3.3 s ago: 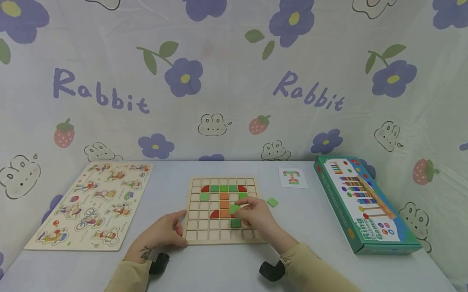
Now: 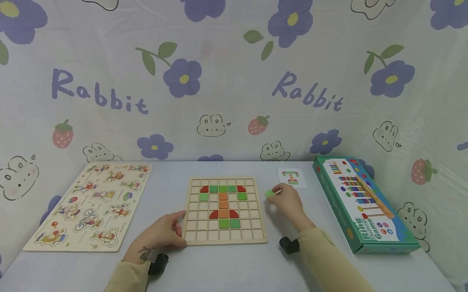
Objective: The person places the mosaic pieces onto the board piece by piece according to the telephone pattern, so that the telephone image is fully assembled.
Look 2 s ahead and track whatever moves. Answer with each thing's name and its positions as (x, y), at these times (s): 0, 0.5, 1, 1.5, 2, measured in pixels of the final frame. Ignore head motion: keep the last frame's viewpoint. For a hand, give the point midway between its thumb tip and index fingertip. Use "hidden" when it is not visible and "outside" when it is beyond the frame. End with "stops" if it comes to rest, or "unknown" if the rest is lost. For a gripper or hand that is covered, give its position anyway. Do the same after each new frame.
light green square tile: (270, 194) (241, 195) (218, 214) (214, 222) (213, 224)
right hand: (271, 191) (244, 192) (223, 210) (220, 216) (219, 218)

